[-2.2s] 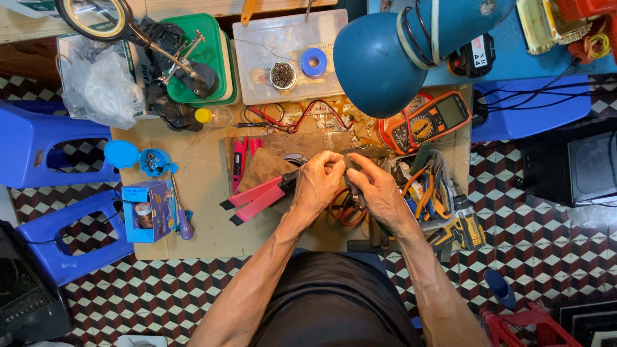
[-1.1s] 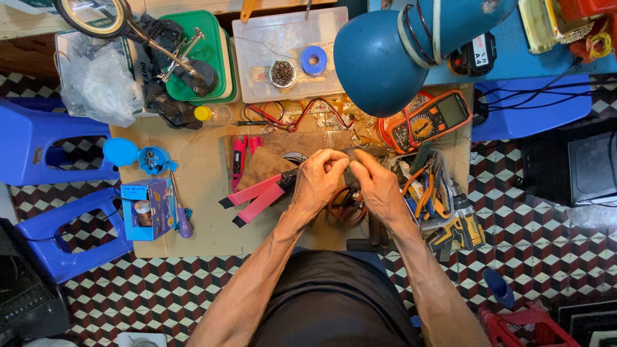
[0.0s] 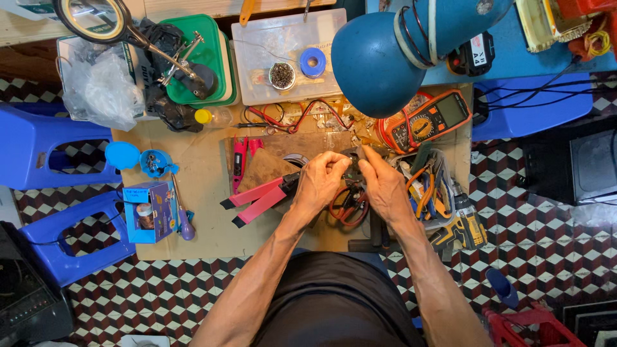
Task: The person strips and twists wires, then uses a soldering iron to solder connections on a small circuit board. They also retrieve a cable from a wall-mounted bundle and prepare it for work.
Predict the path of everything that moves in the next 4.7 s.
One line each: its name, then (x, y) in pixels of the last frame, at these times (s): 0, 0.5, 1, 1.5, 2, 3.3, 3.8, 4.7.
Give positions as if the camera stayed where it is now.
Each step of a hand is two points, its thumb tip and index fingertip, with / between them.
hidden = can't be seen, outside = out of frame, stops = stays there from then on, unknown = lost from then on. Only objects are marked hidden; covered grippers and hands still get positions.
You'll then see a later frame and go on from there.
green utility knife: (369, 209) (370, 212) (372, 202) (377, 188) (380, 210) (369, 197) (368, 196) hidden
left hand: (345, 161)/(343, 161) (342, 154)/(340, 156) (349, 168)/(347, 160) (349, 159)/(350, 150) (350, 152)/(350, 149) (345, 151)/(343, 149) stops
right hand: (362, 161)/(365, 144) (361, 170)/(354, 174) (361, 159)/(363, 151) (371, 148)/(369, 143) (363, 165)/(368, 143) (353, 163)/(351, 148) (353, 161)/(350, 149) (388, 148)/(382, 148)

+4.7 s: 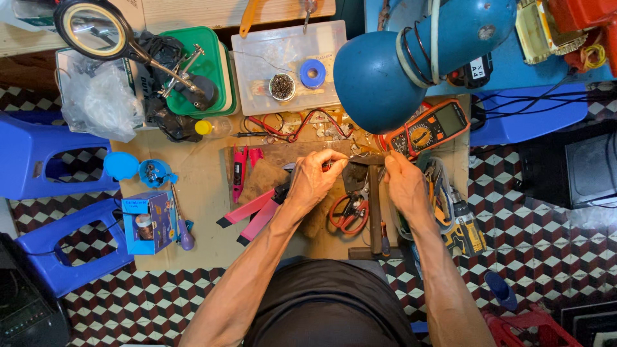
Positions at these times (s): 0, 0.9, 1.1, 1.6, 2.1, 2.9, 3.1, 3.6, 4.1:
pink hair straightener: (258, 210) (258, 210) (258, 210) (258, 210) (258, 210) (258, 210) (258, 210) (258, 210) (252, 198)
green utility knife: hidden (364, 203) (362, 202) (359, 196) (361, 203) (378, 206) (394, 214) (424, 184) (422, 179)
left hand: (344, 162)/(343, 158) (342, 158)/(340, 153) (341, 159)/(340, 154) (339, 160)/(336, 152) (343, 159)/(342, 157) (344, 158)/(345, 155) (348, 161)/(346, 155) (242, 177)/(234, 162) (256, 209)/(252, 183)
right hand: (387, 156)/(381, 156) (350, 169)/(346, 154) (349, 168)/(345, 155) (346, 165)/(352, 147) (350, 168)/(347, 152) (374, 167)/(369, 158) (381, 174)/(380, 174) (373, 181)/(376, 170) (322, 173)/(313, 183)

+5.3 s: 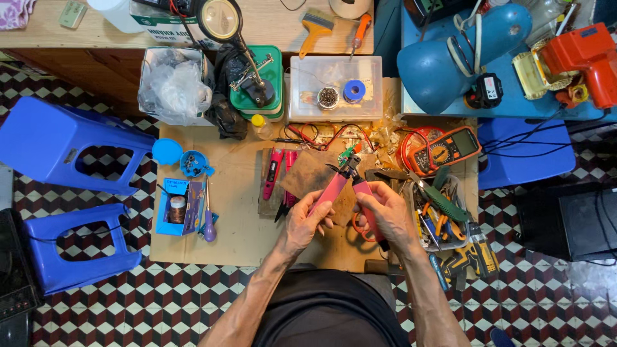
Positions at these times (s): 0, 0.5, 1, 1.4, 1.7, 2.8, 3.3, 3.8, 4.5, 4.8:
pink hair straightener: (347, 189) (338, 177) (337, 192) (331, 186) (330, 192) (337, 191) (323, 182) (324, 180) (334, 193) (336, 191)
small green circuit board: (347, 154) (342, 141) (340, 150) (331, 149) (333, 149) (344, 148) (366, 185) (365, 174) (353, 174) (365, 180)
orange-handled scissors: (362, 224) (362, 224) (362, 224) (362, 224) (362, 224) (362, 224) (362, 224) (367, 223) (374, 223) (377, 222)
flat wooden block: (320, 184) (320, 184) (320, 184) (320, 184) (320, 184) (320, 184) (320, 184) (332, 192) (344, 199) (344, 199)
left hand: (327, 204)/(330, 195) (318, 195)/(318, 179) (318, 197)/(332, 191) (314, 202)/(314, 181) (319, 206)/(316, 185) (336, 218)/(331, 190) (310, 192)/(319, 171) (317, 198)/(317, 163) (317, 208)/(324, 186) (319, 204)/(326, 184)
right hand: (360, 195)/(357, 193) (362, 189)/(364, 175) (357, 187)/(343, 191) (351, 187)/(347, 184) (341, 190)/(336, 185) (341, 185)/(337, 178) (354, 214)/(352, 209) (359, 202)/(363, 195) (377, 211)/(363, 211) (386, 219)/(375, 221)

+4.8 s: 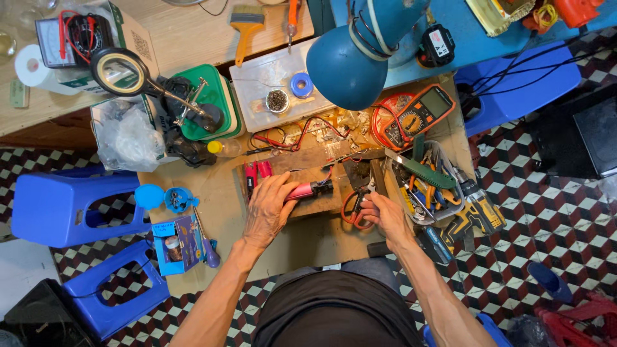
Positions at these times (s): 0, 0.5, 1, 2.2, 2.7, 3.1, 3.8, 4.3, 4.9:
pink hair straightener: (299, 192) (306, 187) (300, 187) (271, 199) (269, 201) (269, 201) (283, 199) (275, 201) (266, 198)
small green circuit board: (342, 160) (343, 155) (344, 153) (339, 181) (343, 180) (343, 180) (334, 172) (335, 173) (338, 179)
left hand: (294, 204)/(294, 183) (323, 195)/(313, 173) (317, 186)/(311, 173) (329, 194)/(320, 178) (323, 185)/(320, 179) (322, 182)/(315, 177) (315, 176)/(313, 185) (317, 183)/(314, 176) (320, 189)/(316, 179)
right hand: (374, 194)/(365, 197) (399, 260)/(391, 258) (392, 256)/(383, 250) (382, 176)/(376, 180) (381, 182)/(373, 184) (371, 175)/(361, 173) (372, 172)/(356, 170) stops

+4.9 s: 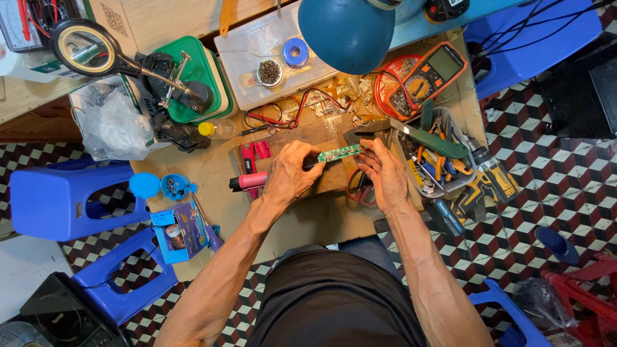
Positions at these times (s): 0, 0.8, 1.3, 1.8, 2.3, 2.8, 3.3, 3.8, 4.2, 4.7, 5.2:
pink hair straightener: (265, 177) (264, 177) (268, 180) (270, 177) (271, 176) (271, 177) (269, 165) (264, 165) stops
left hand: (322, 164)/(317, 153) (330, 159)/(327, 147) (334, 166)/(329, 156) (334, 170)/(328, 157) (335, 170)/(329, 158) (336, 170)/(330, 159) (337, 161)/(326, 142) (254, 183)/(246, 178) (269, 162)/(256, 160) (272, 189)/(268, 182) (280, 206)/(279, 200)
right hand: (380, 142)/(363, 142) (367, 155)/(364, 149) (365, 160)/(364, 149) (364, 161)/(362, 146) (368, 157)/(364, 146) (368, 158)/(365, 148) (388, 153)/(396, 141) (415, 199)/(423, 189) (436, 226)/(448, 221) (391, 214)/(400, 204) (370, 209)/(377, 198)

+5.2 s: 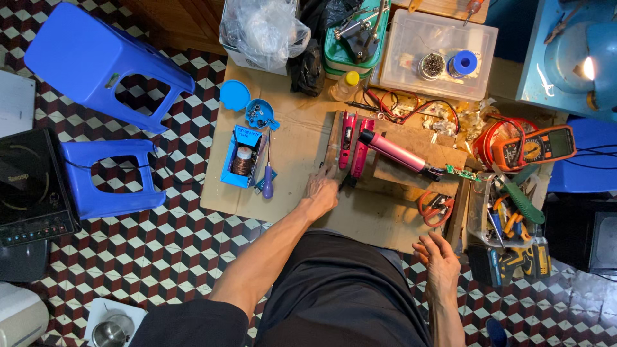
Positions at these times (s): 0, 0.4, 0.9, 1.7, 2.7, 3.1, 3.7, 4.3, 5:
left hand: (333, 195)/(334, 190) (341, 191)/(340, 183) (353, 160)/(338, 148) (341, 154)/(334, 155) (257, 121)/(262, 122) (259, 128)/(259, 125) (259, 122)/(259, 121) (254, 112)/(254, 115) (456, 318)/(461, 307)
right hand: (427, 239)/(429, 233) (425, 242)/(427, 237) (431, 257)/(431, 251) (416, 250)/(417, 246) (402, 265)/(404, 260) (401, 266)/(404, 263) (401, 267)/(405, 264) (400, 261)/(403, 257) outside/(475, 339)

